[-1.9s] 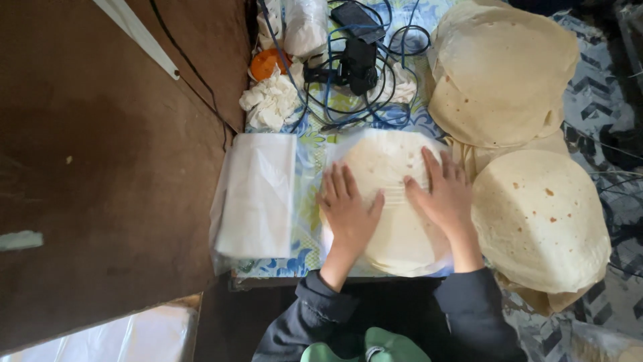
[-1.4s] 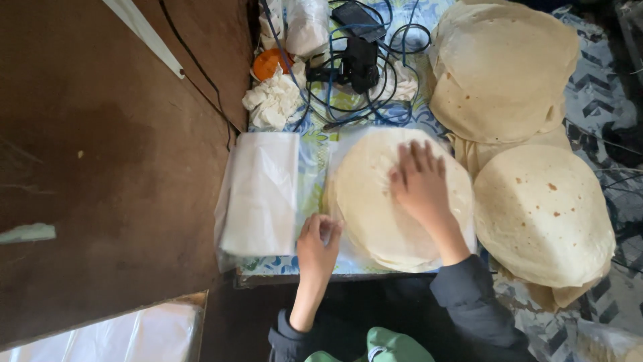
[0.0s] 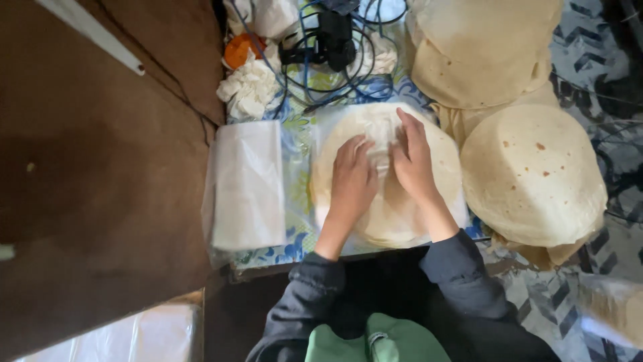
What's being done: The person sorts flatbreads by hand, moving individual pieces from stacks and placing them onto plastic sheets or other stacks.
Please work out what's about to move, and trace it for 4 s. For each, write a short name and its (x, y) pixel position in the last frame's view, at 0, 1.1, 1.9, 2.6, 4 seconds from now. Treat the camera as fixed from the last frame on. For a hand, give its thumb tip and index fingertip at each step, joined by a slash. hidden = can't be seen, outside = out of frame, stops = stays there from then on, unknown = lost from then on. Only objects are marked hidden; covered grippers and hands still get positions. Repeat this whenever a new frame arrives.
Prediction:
clear plastic sheet: (389, 176) (347, 171) stops
round flatbread: (533, 174) (533, 174) (533, 174) (525, 178) (520, 177)
left hand: (371, 166)/(369, 143) (405, 186)/(358, 132) (403, 184)/(356, 132) (409, 177)/(387, 126) (459, 223)/(473, 187)
right hand: (394, 145)/(397, 111) (473, 174)/(478, 171) (460, 185)/(470, 180) (470, 180)/(482, 159) (483, 179)/(485, 173)

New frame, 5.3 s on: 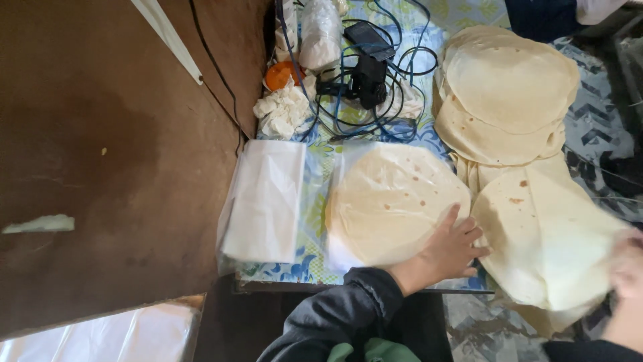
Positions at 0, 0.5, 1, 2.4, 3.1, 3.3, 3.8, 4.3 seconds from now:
round flatbread: (568, 244) (539, 256) (491, 275) (406, 206) stops
clear plastic sheet: (264, 201) (264, 201) (264, 201) (266, 197) (352, 231) (363, 239) (414, 279) (449, 278)
left hand: (473, 274)/(488, 249) (489, 270)/(501, 230) (403, 241)/(402, 228) (280, 220)/(248, 208) (318, 243)/(328, 212) (355, 254)/(354, 236) (391, 283)/(392, 215) (404, 265)/(415, 237)

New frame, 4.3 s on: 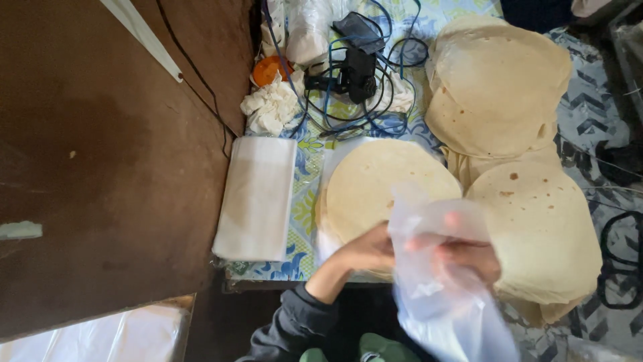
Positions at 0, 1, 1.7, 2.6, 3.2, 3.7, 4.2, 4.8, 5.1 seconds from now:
clear plastic sheet: (447, 277) (412, 200) (409, 207) (406, 211) (412, 207) stops
round flatbread: (535, 228) (535, 228) (535, 228) (535, 228) (535, 228) (535, 228) (553, 231) (510, 260) (486, 276)
left hand: (403, 263)/(414, 235) (351, 205)/(346, 210) (339, 229)/(338, 236) (408, 201)/(400, 171) (426, 215)/(401, 167) (394, 178)/(370, 154) (478, 255)/(486, 228) (482, 264)/(484, 237) (478, 253)/(467, 197)
right hand: (463, 244)/(448, 217) (475, 200)/(479, 183) (460, 249)/(458, 228) (417, 193)/(426, 168) (477, 242)/(501, 209) (484, 251)/(491, 241) (516, 241)/(525, 231) unknown

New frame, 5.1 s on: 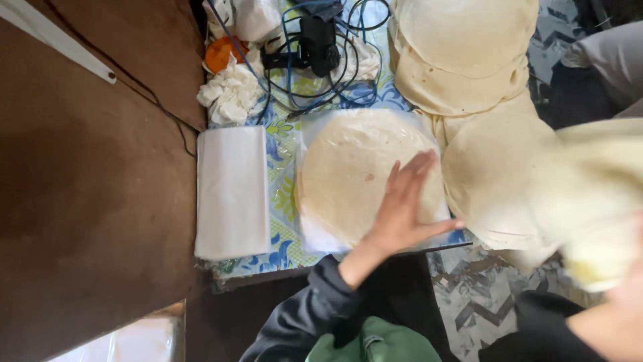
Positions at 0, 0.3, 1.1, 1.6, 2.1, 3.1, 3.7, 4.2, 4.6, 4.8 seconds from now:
round flatbread: (465, 245) (440, 267) (380, 180) stops
clear plastic sheet: (232, 192) (232, 192) (232, 192) (233, 191) (246, 189) (230, 197) (246, 192) (365, 185) (340, 195) (329, 188)
left hand: (456, 221)/(441, 165) (357, 225)/(357, 209) (315, 202)/(308, 197) (258, 211)/(239, 201) (257, 215)/(243, 208) (274, 214)/(248, 212) (263, 209)/(255, 193) (259, 211)/(251, 193) (318, 188)/(310, 167) (322, 192)/(324, 177)

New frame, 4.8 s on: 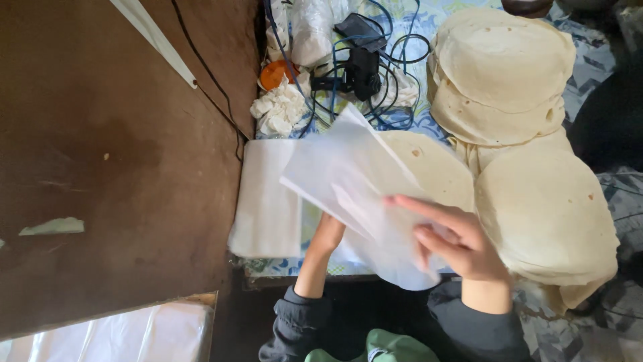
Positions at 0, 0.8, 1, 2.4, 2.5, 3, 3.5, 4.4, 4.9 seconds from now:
clear plastic sheet: (367, 196) (404, 187) (406, 189) (407, 197) stops
round flatbread: (547, 213) (547, 213) (547, 213) (547, 213) (547, 213) (547, 213) (547, 213) (547, 210) (622, 224)
left hand: (352, 204)/(354, 191) (345, 170)/(340, 165) (350, 200)/(342, 200) (319, 200)/(306, 176) (308, 192)/(292, 168) (461, 229)/(464, 202) (481, 238)/(495, 208) (477, 236)/(495, 214) (474, 235)/(488, 220)
right hand: (421, 232)/(404, 196) (468, 189)/(467, 163) (466, 208)/(462, 186) (485, 223)/(505, 184) (487, 242)/(497, 198) (497, 227)/(499, 226) (504, 224)/(509, 210) (499, 224)/(511, 222) outside

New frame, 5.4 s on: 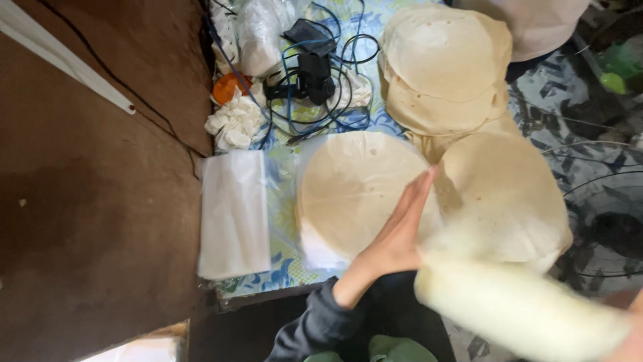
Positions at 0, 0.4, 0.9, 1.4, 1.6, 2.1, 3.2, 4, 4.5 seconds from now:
round flatbread: (522, 297) (377, 186) (372, 189) stops
clear plastic sheet: (235, 214) (235, 214) (235, 214) (235, 214) (235, 207) (295, 197) (373, 176) (373, 193) (376, 190)
left hand: (457, 248)/(433, 173) (330, 195)/(330, 194) (315, 189)/(309, 196) (309, 191)/(304, 205) (282, 202)/(280, 203) (318, 223)/(305, 202) (313, 183)/(319, 186) (312, 179)/(295, 172) (326, 217)/(302, 194)
right hand: (631, 140)/(616, 136) (446, 182)/(442, 179) (422, 180)/(426, 177) (412, 191)/(432, 168) (412, 198)/(441, 164) (346, 214)/(340, 199) (432, 155)/(435, 144) (425, 178)/(434, 149) (439, 203)/(440, 181)

